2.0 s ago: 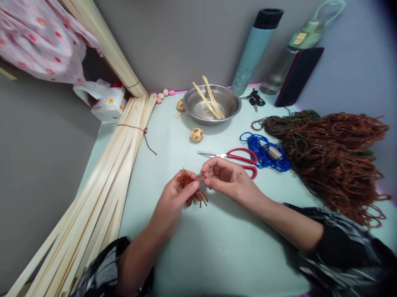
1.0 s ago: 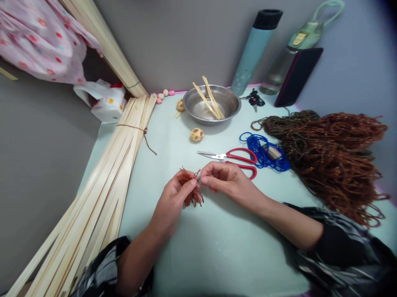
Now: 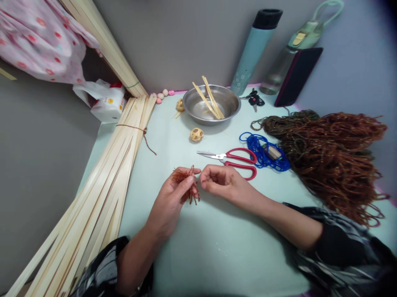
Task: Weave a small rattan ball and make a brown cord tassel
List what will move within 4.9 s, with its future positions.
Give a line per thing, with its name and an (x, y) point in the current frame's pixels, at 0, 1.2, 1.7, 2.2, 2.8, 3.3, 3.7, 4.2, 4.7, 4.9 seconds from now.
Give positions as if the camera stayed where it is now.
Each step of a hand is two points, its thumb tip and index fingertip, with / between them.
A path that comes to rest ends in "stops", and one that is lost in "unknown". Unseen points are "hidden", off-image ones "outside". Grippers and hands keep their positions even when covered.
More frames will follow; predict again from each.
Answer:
left hand: (195, 175)/(196, 177) (203, 181)/(200, 185) (201, 179)/(198, 181) (197, 176)/(194, 180) (202, 181)/(198, 185) (200, 178)/(196, 181) (200, 181)/(196, 185) (198, 177)/(195, 182) (204, 180)/(199, 184) (198, 178)/(194, 182)
right hand: (198, 187)/(205, 188) (204, 170)/(206, 171) (200, 179)/(205, 182) (198, 180)/(204, 182) (199, 177)/(206, 189) (198, 179)/(204, 186) (197, 187)/(202, 188) (195, 188)/(203, 187) (197, 182)/(201, 180) (202, 175)/(205, 175)

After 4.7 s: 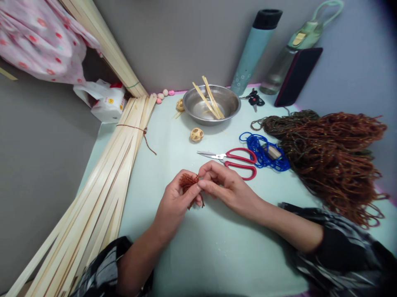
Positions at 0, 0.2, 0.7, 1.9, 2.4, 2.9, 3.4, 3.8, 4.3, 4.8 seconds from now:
right hand: (197, 182)/(201, 180) (202, 174)/(204, 175) (203, 178)/(202, 173) (201, 177)/(204, 186) (194, 192)/(203, 195) (203, 172)/(206, 185) (199, 177)/(204, 186) (198, 184)/(201, 187) (198, 186)/(201, 189) (200, 181)/(205, 183)

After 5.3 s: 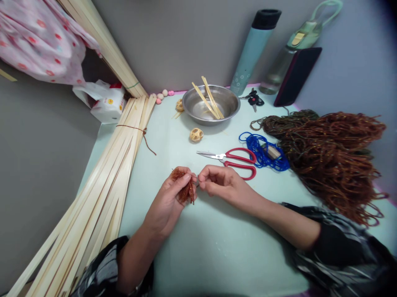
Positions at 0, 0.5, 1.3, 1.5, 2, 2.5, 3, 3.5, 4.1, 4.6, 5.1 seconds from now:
brown cord tassel: (185, 185) (193, 186) (188, 186) (181, 184) (188, 186) (189, 187) (188, 186) (184, 185) (184, 184) (185, 184) (191, 188)
left hand: (192, 173)/(190, 176) (205, 185)/(202, 184) (200, 178)/(197, 183) (192, 174)/(189, 177) (201, 179)/(197, 184) (201, 180)/(196, 185) (201, 182)/(197, 187) (196, 178)/(194, 183) (195, 178)/(195, 183) (197, 180)/(195, 185) (203, 184)/(201, 190)
right hand: (200, 187)/(203, 187) (201, 173)/(206, 182) (199, 179)/(204, 182) (195, 189)/(199, 186) (198, 176)/(208, 191) (198, 183)/(201, 183) (196, 184)/(200, 186) (194, 187)/(200, 187) (203, 178)/(207, 177) (196, 182)/(199, 186) (212, 173)/(212, 179)

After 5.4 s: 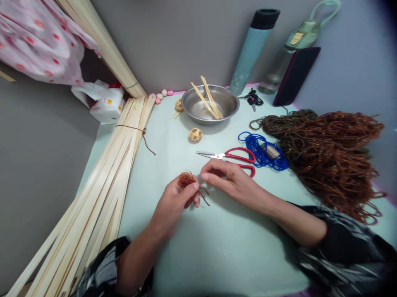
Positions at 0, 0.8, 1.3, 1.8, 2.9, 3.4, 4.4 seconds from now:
right hand: (202, 175)/(205, 182) (198, 183)/(202, 183) (197, 182)/(208, 200) (204, 181)/(199, 186) (202, 181)/(199, 177) (204, 183)/(197, 186) (206, 182)/(201, 185)

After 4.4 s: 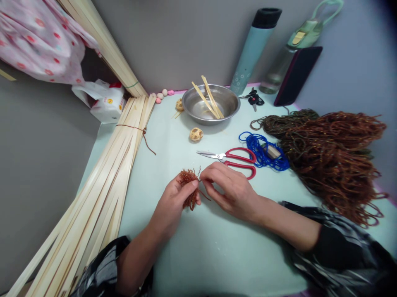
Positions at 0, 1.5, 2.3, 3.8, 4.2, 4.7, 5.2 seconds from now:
brown cord tassel: (189, 187) (196, 193) (188, 187) (183, 186) (189, 187) (183, 184) (188, 187)
left hand: (201, 178)/(198, 185) (210, 186)/(207, 193) (199, 178)/(197, 182) (193, 175)/(191, 180) (201, 180)/(199, 184) (193, 174)/(192, 179) (202, 181)/(196, 185)
right hand: (206, 182)/(201, 185) (204, 170)/(207, 180) (198, 179)/(203, 184) (198, 183)/(204, 186) (198, 179)/(205, 182) (193, 198)/(195, 199) (200, 175)/(206, 193)

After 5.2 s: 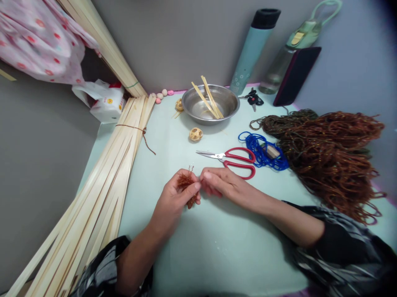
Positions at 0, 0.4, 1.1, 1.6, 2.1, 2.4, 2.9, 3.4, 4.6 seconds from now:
left hand: (202, 180)/(195, 184) (198, 176)/(194, 181) (196, 181)/(193, 183) (196, 177)/(193, 181) (200, 180)/(196, 184) (198, 179)/(194, 183) (195, 175)/(192, 180) (201, 179)/(196, 184) (195, 176)/(192, 181)
right hand: (200, 174)/(206, 192) (196, 180)/(204, 185) (195, 189)/(201, 188) (198, 184)/(205, 183) (198, 187)/(203, 183) (197, 187)/(201, 184) (199, 184)/(204, 183) (197, 179)/(204, 187) (197, 188)/(203, 188)

